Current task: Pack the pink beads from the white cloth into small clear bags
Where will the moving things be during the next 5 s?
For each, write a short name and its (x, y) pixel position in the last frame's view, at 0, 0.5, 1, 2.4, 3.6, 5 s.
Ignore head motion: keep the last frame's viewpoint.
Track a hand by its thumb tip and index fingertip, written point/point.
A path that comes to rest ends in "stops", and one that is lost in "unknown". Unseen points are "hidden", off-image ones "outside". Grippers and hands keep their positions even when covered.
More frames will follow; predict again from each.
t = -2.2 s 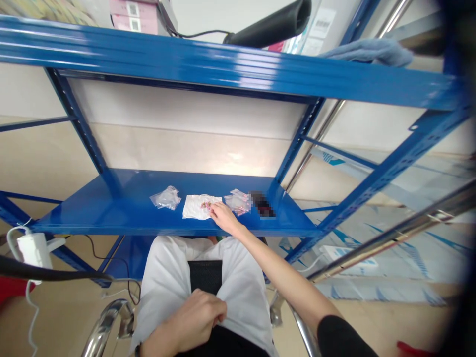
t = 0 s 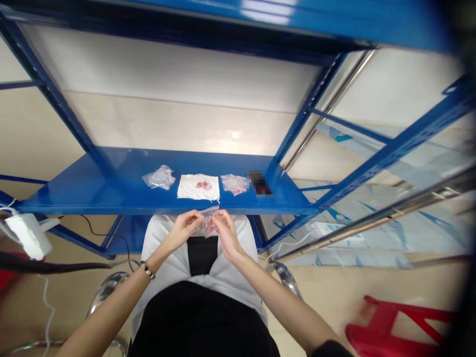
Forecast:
small clear zip bag: (209, 221) (199, 230) (197, 234) (202, 230) (202, 229) (185, 188)
left hand: (203, 217)/(204, 222) (198, 225)/(196, 231) (198, 225)/(196, 228) (204, 231)/(203, 240) (199, 236)/(197, 242) (179, 189)/(180, 190)
right hand: (214, 217)/(214, 218) (204, 222)/(203, 227) (202, 234)/(201, 235) (202, 229)/(203, 233) (210, 231)/(206, 225) (215, 171)/(210, 168)

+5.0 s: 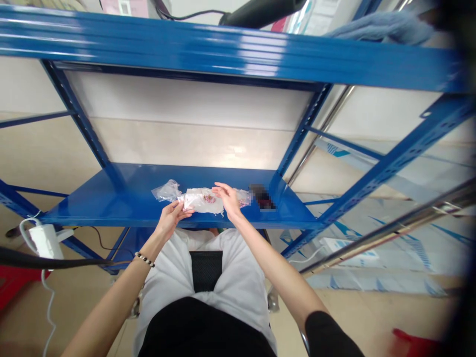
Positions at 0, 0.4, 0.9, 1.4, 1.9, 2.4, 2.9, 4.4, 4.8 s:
small clear zip bag: (190, 202) (191, 194) (186, 195) (192, 188) (195, 189) (198, 188) (199, 186) (197, 186) (195, 183)
left hand: (186, 203)/(186, 204) (187, 193)/(187, 194) (186, 190)/(186, 191) (194, 182)/(195, 181) (200, 185)/(193, 172) (198, 184)/(196, 188) (196, 182)/(193, 185) (194, 182)/(196, 179) (191, 180)/(192, 176)

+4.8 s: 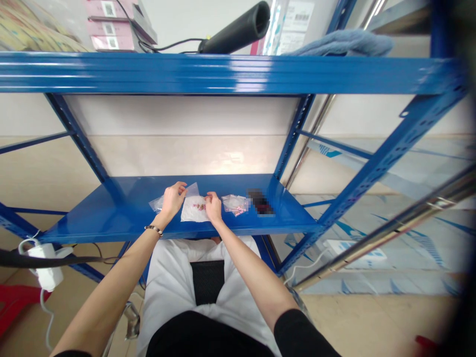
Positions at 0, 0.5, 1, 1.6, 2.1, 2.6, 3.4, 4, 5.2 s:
small clear zip bag: (190, 192) (156, 198) (158, 202) stops
small clear zip bag: hidden hidden (240, 203) (241, 199) (204, 239) (207, 245) (201, 258) (201, 260) (204, 250)
left hand: (187, 189)/(188, 185) (151, 202)/(145, 193) (175, 213)/(174, 203) (177, 237)/(181, 222) (196, 236)/(198, 251) (200, 246)/(199, 250) (207, 255)/(206, 259) (207, 255)/(205, 257) (199, 256)/(198, 260)
right hand: (210, 197)/(207, 193) (209, 197)/(205, 194) (219, 199)/(213, 188) (243, 199)/(238, 198) (216, 236)/(215, 233) (217, 242)/(218, 238) (205, 249)/(204, 250) (204, 252)/(204, 253) (212, 256)/(212, 256)

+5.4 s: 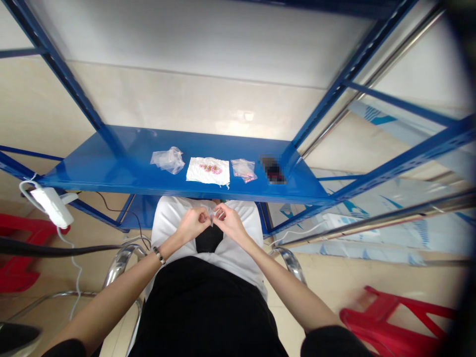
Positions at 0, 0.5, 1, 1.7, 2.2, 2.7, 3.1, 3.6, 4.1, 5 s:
small clear zip bag: (210, 214) (208, 212) (215, 208) (200, 171) (193, 167) (195, 164) (204, 159) (210, 160) (207, 157) (203, 148)
left hand: (207, 220)/(207, 222) (200, 207)/(201, 212) (205, 208)/(209, 210) (184, 177)/(186, 177) (185, 162)/(185, 164) (193, 159)/(190, 163) (207, 154)/(203, 158) (216, 153)/(213, 158) (208, 155)/(206, 157) (200, 145)/(200, 145)
right hand: (216, 218)/(215, 213) (215, 216)/(213, 213) (225, 204)/(222, 202) (231, 173)/(226, 167) (220, 163)/(215, 155) stops

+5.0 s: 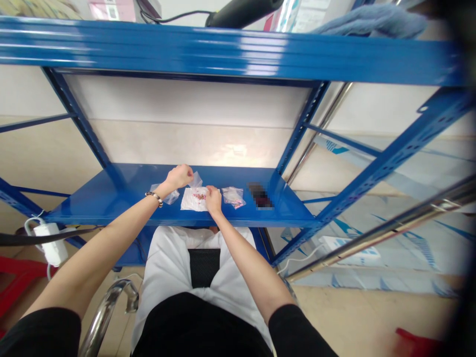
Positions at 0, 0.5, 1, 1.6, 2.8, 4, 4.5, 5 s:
small clear zip bag: (195, 180) (186, 176) (183, 181) (181, 187) (199, 184) (201, 182) (200, 182) hidden
left hand: (191, 179)/(192, 178) (181, 174)/(182, 175) (177, 178)/(176, 178) (177, 188)/(175, 184) (196, 180)/(197, 182) (201, 179)/(199, 181) (199, 179)/(198, 178) unknown
right hand: (210, 192)/(205, 187) (210, 191)/(206, 186) (213, 191)/(208, 187) (209, 190)/(204, 186) (204, 190)/(202, 193) (199, 191)/(200, 190) (200, 191)/(200, 190) (207, 191)/(206, 191)

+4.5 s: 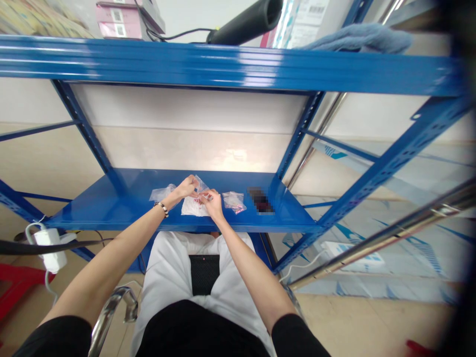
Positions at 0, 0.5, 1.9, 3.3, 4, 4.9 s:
small clear zip bag: (201, 186) hidden (167, 195) stops
right hand: (201, 196)/(200, 195) (208, 195)/(206, 196) (211, 195)/(207, 197) (213, 196)/(210, 191) (231, 206)/(231, 199) (244, 202)/(242, 200)

